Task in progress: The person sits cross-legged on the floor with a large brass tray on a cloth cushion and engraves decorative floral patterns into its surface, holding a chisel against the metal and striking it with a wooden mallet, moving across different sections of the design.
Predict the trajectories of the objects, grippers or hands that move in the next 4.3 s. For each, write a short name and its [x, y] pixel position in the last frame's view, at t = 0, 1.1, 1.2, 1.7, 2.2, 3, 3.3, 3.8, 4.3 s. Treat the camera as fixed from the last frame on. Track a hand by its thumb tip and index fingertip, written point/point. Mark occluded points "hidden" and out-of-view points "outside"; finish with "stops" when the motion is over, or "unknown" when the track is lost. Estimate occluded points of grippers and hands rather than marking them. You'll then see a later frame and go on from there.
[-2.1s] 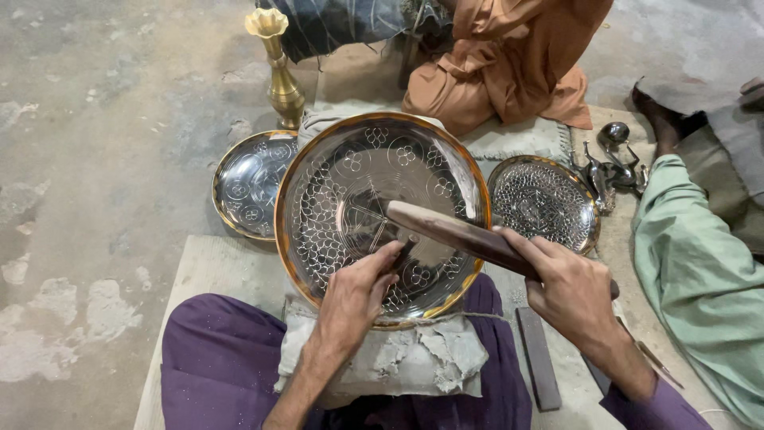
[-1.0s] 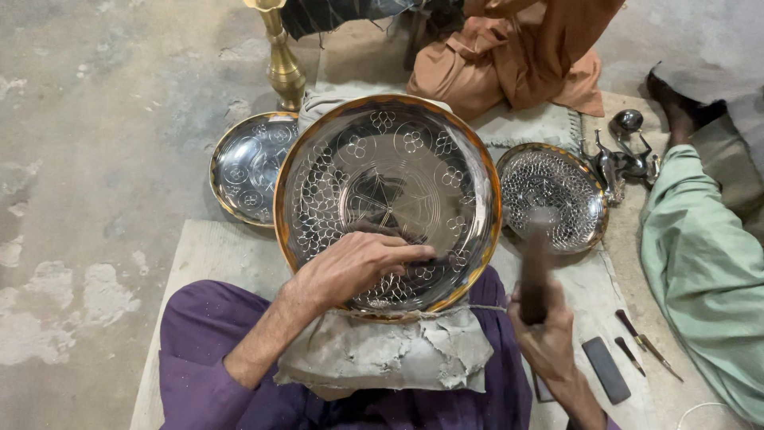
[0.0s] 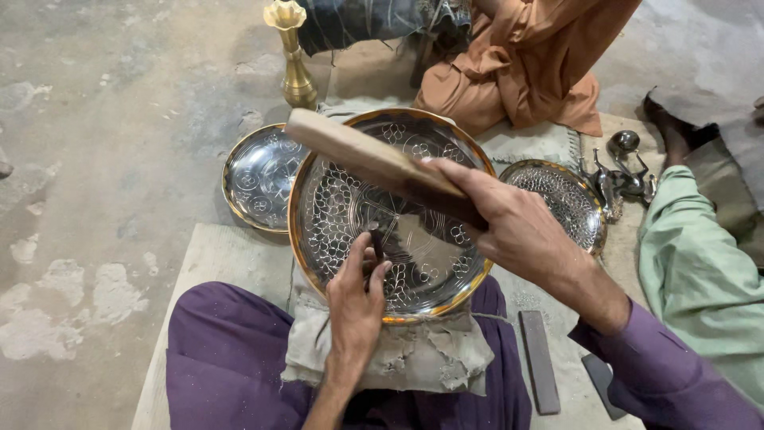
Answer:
long wooden mallet stick: [400, 174] [413, 209] [383, 208] [432, 207] [415, 187] [474, 215] [489, 192] [501, 216] [466, 199]
small dark metal chisel: [377, 246] [364, 258] [364, 258] [368, 255] [378, 248] [392, 245] [385, 239] [409, 241] [394, 236]
left hand: [384, 267]/[372, 235] [382, 263]/[353, 247] [385, 263]/[363, 251] [385, 262]/[366, 248] [390, 262]/[375, 236] [395, 265]/[389, 231] [388, 259]/[384, 227] [398, 266]/[410, 230] [392, 258]/[389, 221]
right hand: [457, 217]/[425, 154] [457, 205]/[402, 180] [450, 208]/[402, 172] [451, 200]/[403, 178] [481, 208]/[435, 155] [497, 230]/[474, 192] [520, 237]/[519, 182] [533, 257]/[532, 201] [508, 232]/[494, 174]

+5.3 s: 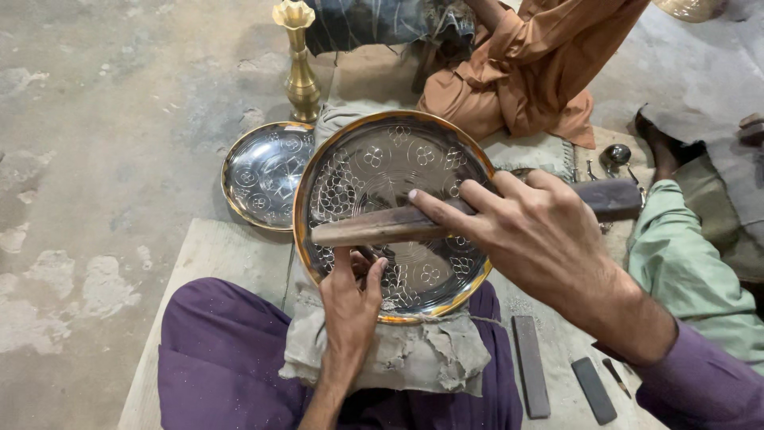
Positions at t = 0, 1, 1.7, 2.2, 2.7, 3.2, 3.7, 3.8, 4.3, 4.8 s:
long wooden mallet stick: [472, 217] [397, 202] [455, 210] [472, 206] [481, 210] [494, 219] [500, 256] [500, 266] [530, 275] [486, 232]
small dark metal chisel: [366, 256] [366, 252] [370, 251] [378, 243] [382, 241] [386, 246] [409, 249] [416, 250] [422, 258] [383, 235]
left hand: [379, 261]/[362, 246] [385, 257]/[368, 248] [384, 261]/[368, 240] [389, 259]/[374, 228] [391, 262]/[377, 229] [386, 267]/[380, 232] [396, 269]/[414, 235] [398, 273]/[421, 240] [401, 274]/[424, 244] [391, 255]/[383, 224]
right hand: [469, 217]/[417, 192] [453, 208]/[415, 165] [459, 209]/[422, 180] [483, 206]/[448, 177] [495, 216]/[468, 182] [517, 230]/[484, 193] [513, 300]/[520, 272] [512, 308]/[521, 278] [504, 308]/[517, 289] [517, 275]/[518, 226]

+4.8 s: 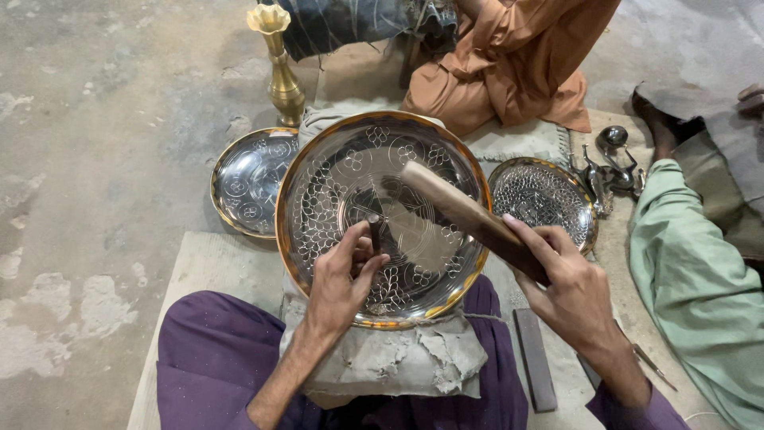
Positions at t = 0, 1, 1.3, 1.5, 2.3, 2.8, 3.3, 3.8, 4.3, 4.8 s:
long wooden mallet stick: [480, 227] [505, 218] [493, 210] [490, 224] [490, 252] [551, 264] [494, 262] [485, 286] [526, 289] [513, 284]
small dark metal chisel: [376, 236] [393, 235] [408, 243] [405, 240] [417, 260] [413, 261] [406, 252] [419, 267] [421, 269] [383, 252]
left hand: [385, 257]/[375, 225] [394, 261]/[390, 222] [393, 264]/[409, 227] [394, 261]/[403, 224] [396, 283]/[419, 247] [396, 283]/[415, 246] [395, 277]/[406, 236] [402, 287]/[428, 255] [400, 285]/[425, 253] [382, 282]/[379, 242]
right hand: [514, 269]/[512, 219] [510, 238]/[492, 185] [528, 246]/[521, 192] [531, 247]/[508, 199] [517, 297]/[517, 263] [509, 307]/[522, 283] [521, 310]/[514, 260] [518, 328]/[516, 292] [522, 321]/[535, 295] [518, 324]/[528, 286]

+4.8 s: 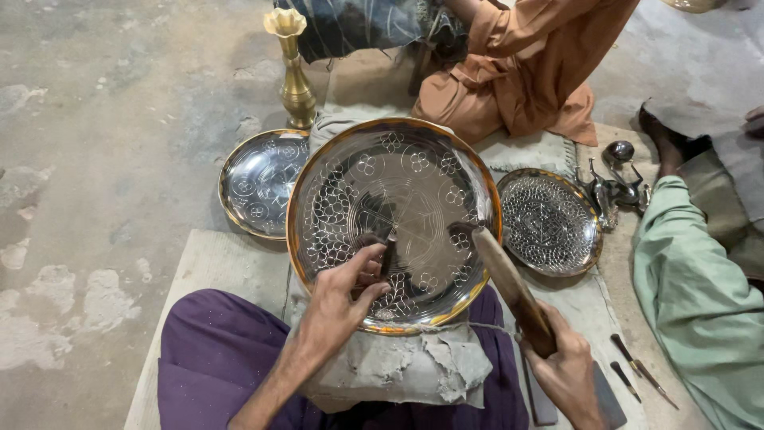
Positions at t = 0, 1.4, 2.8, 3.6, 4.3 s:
long wooden mallet stick: [516, 294] [476, 227] [499, 248] [631, 339] [539, 280]
small dark metal chisel: [388, 257] [371, 264] [380, 262] [245, 305] [274, 285]
left hand: [386, 288]/[384, 247] [383, 280]/[367, 250] [383, 287]/[373, 250] [263, 324]/[233, 293] [292, 314]/[271, 279]
right hand: [520, 335]/[532, 297] [508, 242]/[451, 196] [507, 265]/[470, 216] [484, 341]/[497, 338] [496, 319]/[506, 313]

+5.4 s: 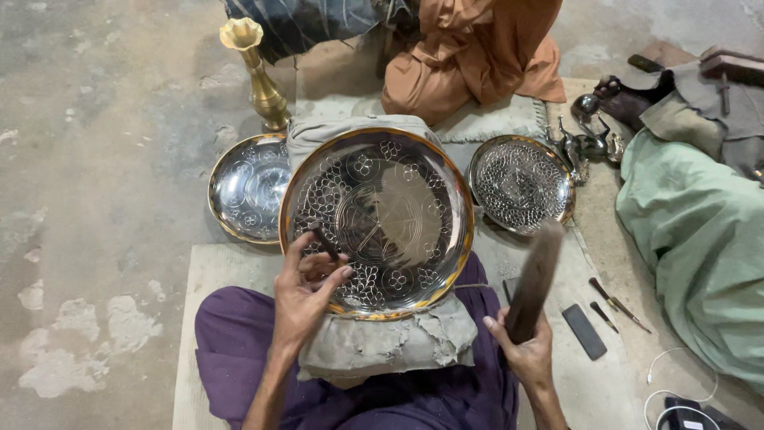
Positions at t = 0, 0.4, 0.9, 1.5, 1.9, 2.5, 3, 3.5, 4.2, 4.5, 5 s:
long wooden mallet stick: [534, 284] [513, 270] [556, 315] [502, 264] [475, 230] [461, 221] [469, 220] [459, 235] [518, 250] [458, 247] [417, 204]
small dark metal chisel: [327, 246] [376, 235] [237, 239] [392, 236] [408, 241] [417, 244] [417, 247] [408, 244] [414, 253] [406, 245] [381, 238]
left hand: [344, 270]/[319, 231] [380, 256]/[376, 222] [268, 254]/[235, 228] [390, 256]/[394, 223] [400, 261]/[411, 227] [403, 265]/[417, 229] [403, 265]/[416, 231] [398, 261]/[409, 229] [397, 269]/[419, 241] [396, 262]/[406, 231] [379, 259]/[375, 226]
right hand: [491, 319]/[506, 315] [484, 313]/[497, 312] [497, 327]/[508, 328] [489, 321]/[500, 295] [475, 278]/[488, 250] [492, 262]/[497, 241] [484, 265]/[496, 244] [497, 282]/[500, 252] [497, 295]/[511, 273] [504, 284]/[494, 252] [482, 246]/[459, 200]

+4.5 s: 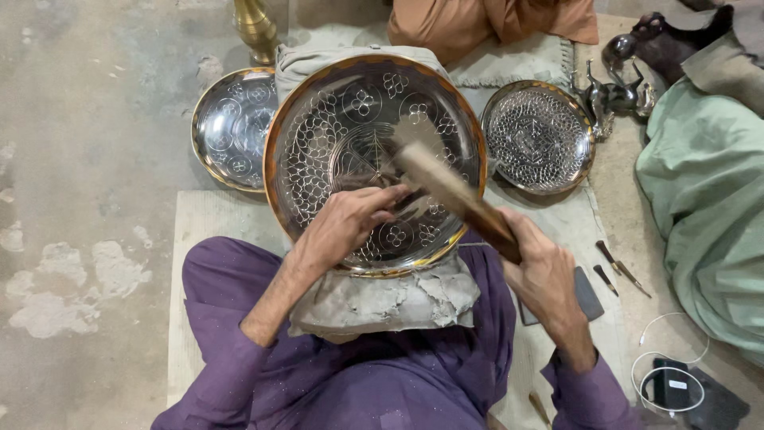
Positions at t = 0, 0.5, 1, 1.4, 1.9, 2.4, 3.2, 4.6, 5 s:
long wooden mallet stick: [462, 204] [421, 155] [448, 158] [501, 199] [485, 205] [485, 225] [522, 281] [494, 220] [537, 243]
small dark metal chisel: [407, 199] [380, 191] [406, 193] [418, 201] [419, 204] [428, 215] [431, 237] [391, 189] [371, 182]
left hand: [395, 217]/[408, 185] [377, 213]/[373, 178] [396, 216]/[403, 180] [402, 219]/[418, 185] [404, 223]/[423, 190] [403, 230]/[436, 208] [403, 230]/[427, 222] [386, 212]/[392, 177] [375, 213]/[367, 168]
right hand: [507, 245]/[500, 211] [490, 204]/[469, 152] [485, 214]/[494, 162] [504, 247]/[519, 224] [507, 248]/[513, 219] [493, 255]/[506, 240] [490, 249]/[513, 250] [496, 252]/[504, 239] [478, 263]/[486, 265]

